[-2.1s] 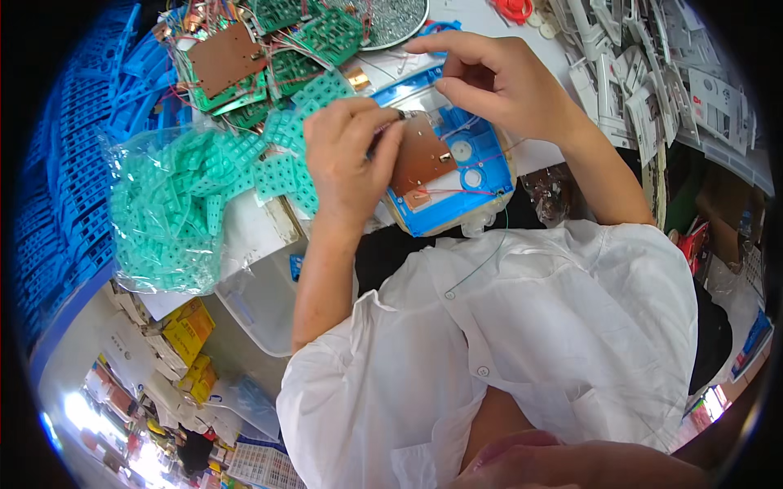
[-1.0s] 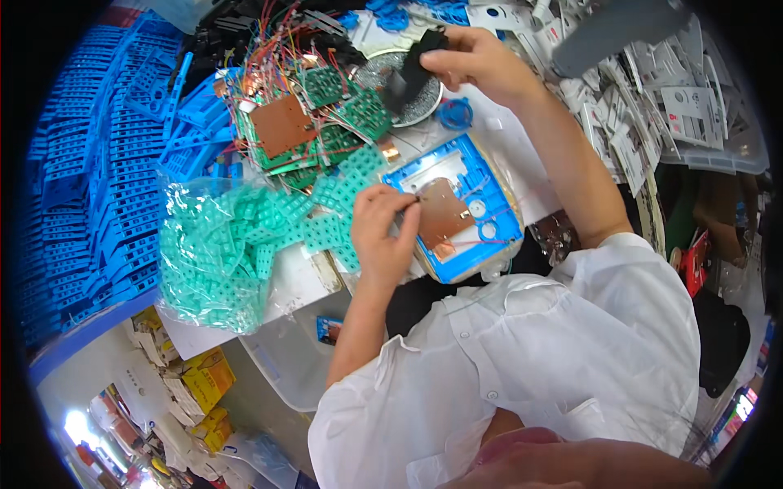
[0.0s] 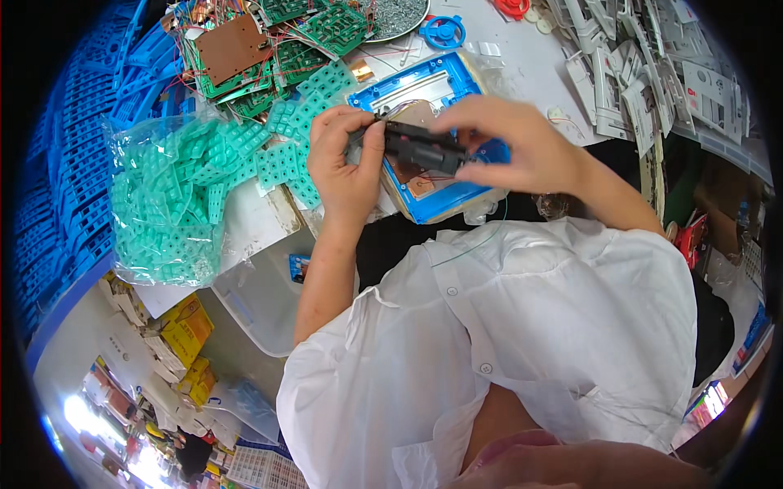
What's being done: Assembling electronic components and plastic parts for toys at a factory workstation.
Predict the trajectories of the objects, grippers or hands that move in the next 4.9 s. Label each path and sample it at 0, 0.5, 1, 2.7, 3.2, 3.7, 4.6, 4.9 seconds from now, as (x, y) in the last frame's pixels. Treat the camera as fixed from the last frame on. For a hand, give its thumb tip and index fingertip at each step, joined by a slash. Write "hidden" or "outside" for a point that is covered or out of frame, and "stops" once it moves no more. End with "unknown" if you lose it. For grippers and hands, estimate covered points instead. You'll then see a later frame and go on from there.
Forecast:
black plastic housing: (414, 148) (423, 139) (424, 142) (417, 149) (414, 158) (418, 160) (422, 167) (426, 162)
small switch with red wires: (382, 117) (399, 125) (407, 125) hidden hidden hidden hidden (417, 145)
left hand: (379, 127)/(373, 122) (388, 130)/(388, 122) (390, 134)/(395, 121) (393, 136)/(393, 128) (399, 132)/(384, 144) (405, 134)/(394, 144) (413, 143)/(406, 149) (399, 146)/(396, 146)
right hand: (465, 168)/(435, 121) (463, 142)/(425, 113) (460, 145)/(415, 113) (445, 149)/(422, 124) (458, 147)/(429, 135) (469, 150)/(420, 129) (465, 156)/(425, 139) (467, 165)/(426, 133)

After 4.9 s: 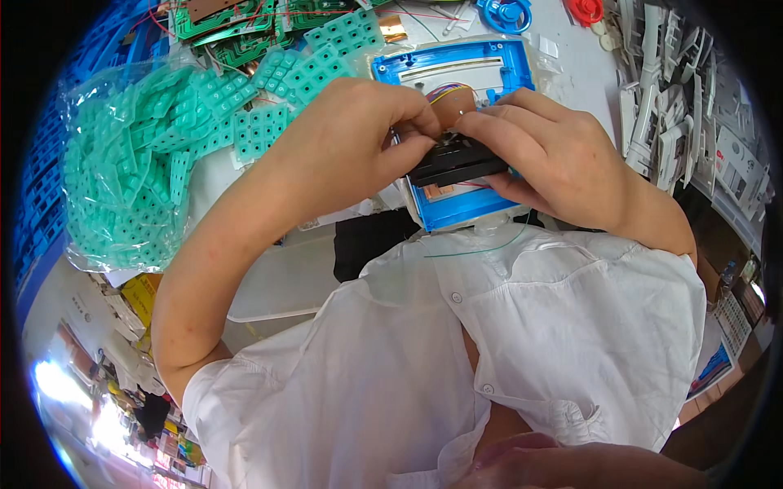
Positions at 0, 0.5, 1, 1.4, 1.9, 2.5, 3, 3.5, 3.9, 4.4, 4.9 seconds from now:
left hand: (424, 135)/(420, 133) (424, 133)/(424, 125) (433, 136)/(431, 125) (439, 127)/(423, 142) (443, 130)/(428, 143) (451, 127)/(457, 116) (433, 138)/(438, 127) (417, 136)/(440, 124) (429, 134)/(448, 122) (435, 131)/(446, 123) (444, 131)/(447, 119)

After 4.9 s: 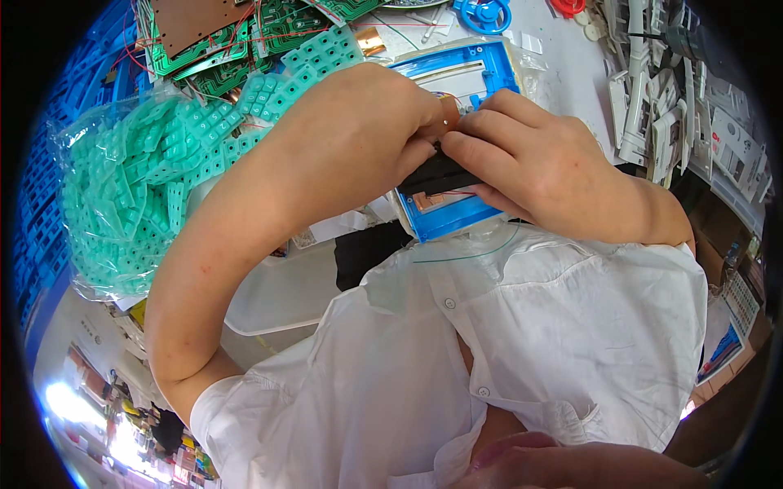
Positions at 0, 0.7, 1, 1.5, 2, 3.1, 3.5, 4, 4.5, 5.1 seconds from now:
black plastic housing: (440, 174) (450, 167) (446, 170) (432, 174) (414, 157) (405, 171) (413, 170) (425, 170) stops
small switch with red wires: hidden (440, 143) (440, 148) hidden hidden hidden hidden hidden (422, 150) (422, 145)
left hand: (429, 143)/(431, 130) (401, 149)/(412, 138) (404, 155)/(413, 144) (402, 150)/(398, 138) (386, 128)/(378, 121) (392, 133)/(378, 136) (395, 137)/(381, 143) (403, 138)/(385, 145) (388, 145)/(378, 144) (400, 148)/(390, 144)
right hand: (489, 170)/(463, 145) (486, 178)/(462, 132) (482, 185)/(458, 135) (474, 175)/(446, 145) (471, 175)/(423, 125) (473, 173)/(421, 132) (453, 185)/(436, 142) (474, 186)/(421, 130) (463, 189)/(435, 131) (457, 192)/(438, 136)

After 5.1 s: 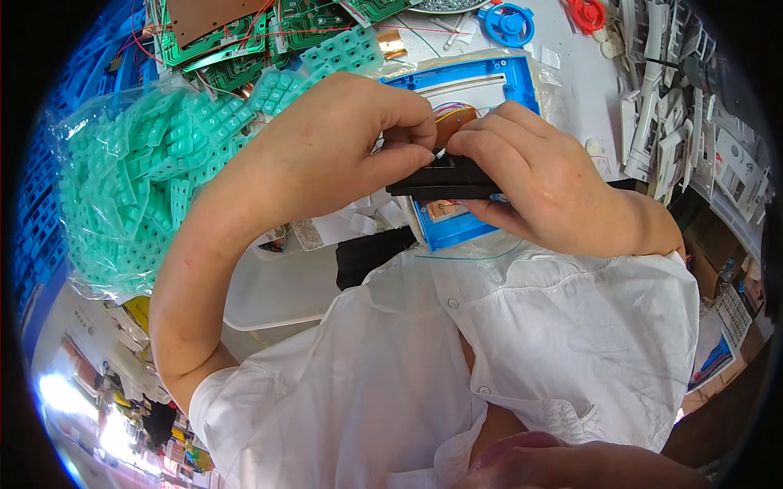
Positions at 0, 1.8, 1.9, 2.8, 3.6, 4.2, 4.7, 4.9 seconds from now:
black plastic housing: (447, 180) (443, 174) (442, 174) (442, 183) (434, 189) (442, 182) (441, 177) (444, 175)
left hand: (418, 157)/(408, 152) (420, 143)/(416, 131) (421, 144)/(416, 131) (426, 150)/(412, 145) (424, 154)/(407, 168) (408, 158)/(396, 161) (393, 144)/(404, 135) (404, 146)/(414, 135)
right hand: (471, 204)/(458, 149) (464, 202)/(457, 147) (465, 202)/(459, 148) (472, 188)/(458, 154) (466, 200)/(458, 165) (484, 195)/(448, 139) (470, 198)/(452, 146) (473, 195)/(455, 142)

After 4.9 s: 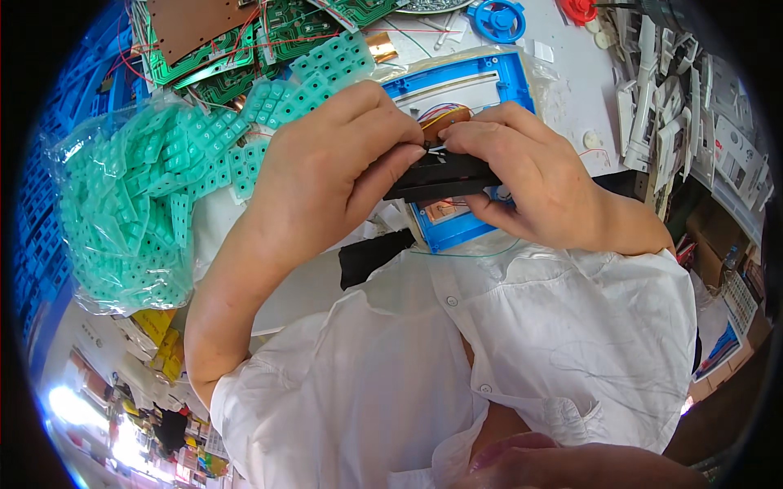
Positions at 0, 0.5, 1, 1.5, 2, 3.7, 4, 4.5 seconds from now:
black plastic housing: (440, 177) (441, 179) (437, 180) (431, 188) (429, 188) (439, 185) (452, 183) (456, 186)
left hand: (399, 149)/(408, 138) (399, 157)/(401, 150) (403, 157)/(395, 148) (408, 160)/(386, 162) (413, 157)/(393, 156) (425, 152)/(411, 154) (424, 158)/(418, 152) (424, 162)/(422, 156)
right hand: (471, 195)/(450, 144) (469, 200)/(449, 145) (467, 206)/(442, 148) (467, 204)/(444, 167) (477, 193)/(448, 167) (479, 188)/(435, 157) (482, 194)/(450, 147) (491, 195)/(466, 154)

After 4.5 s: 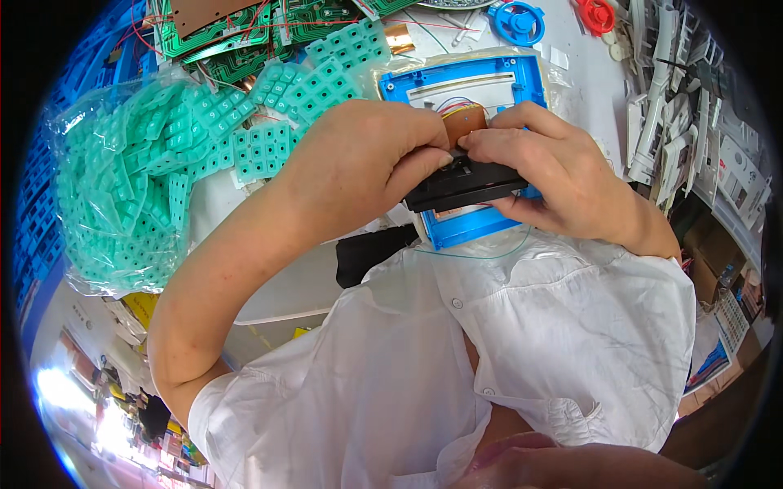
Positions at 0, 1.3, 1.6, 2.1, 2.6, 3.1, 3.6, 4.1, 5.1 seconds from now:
black plastic housing: (465, 185) (469, 184) (472, 183) (468, 177) (469, 179) (456, 188) (447, 189) (458, 187) (467, 185)
left hand: (435, 157)/(432, 152) (415, 155)/(440, 144) (417, 158)/(439, 151) (426, 159)/(432, 153) (428, 151)/(431, 145) (432, 154)/(424, 147) (434, 157)/(421, 154) (440, 152)/(422, 149) (439, 125)/(431, 122)
right hand: (499, 196)/(478, 153) (497, 199)/(475, 155) (495, 196)/(472, 151) (488, 200)/(474, 142) (493, 198)/(467, 144) (493, 202)/(465, 164) (503, 188)/(462, 160) (512, 193)/(464, 154) (502, 186)/(467, 139)

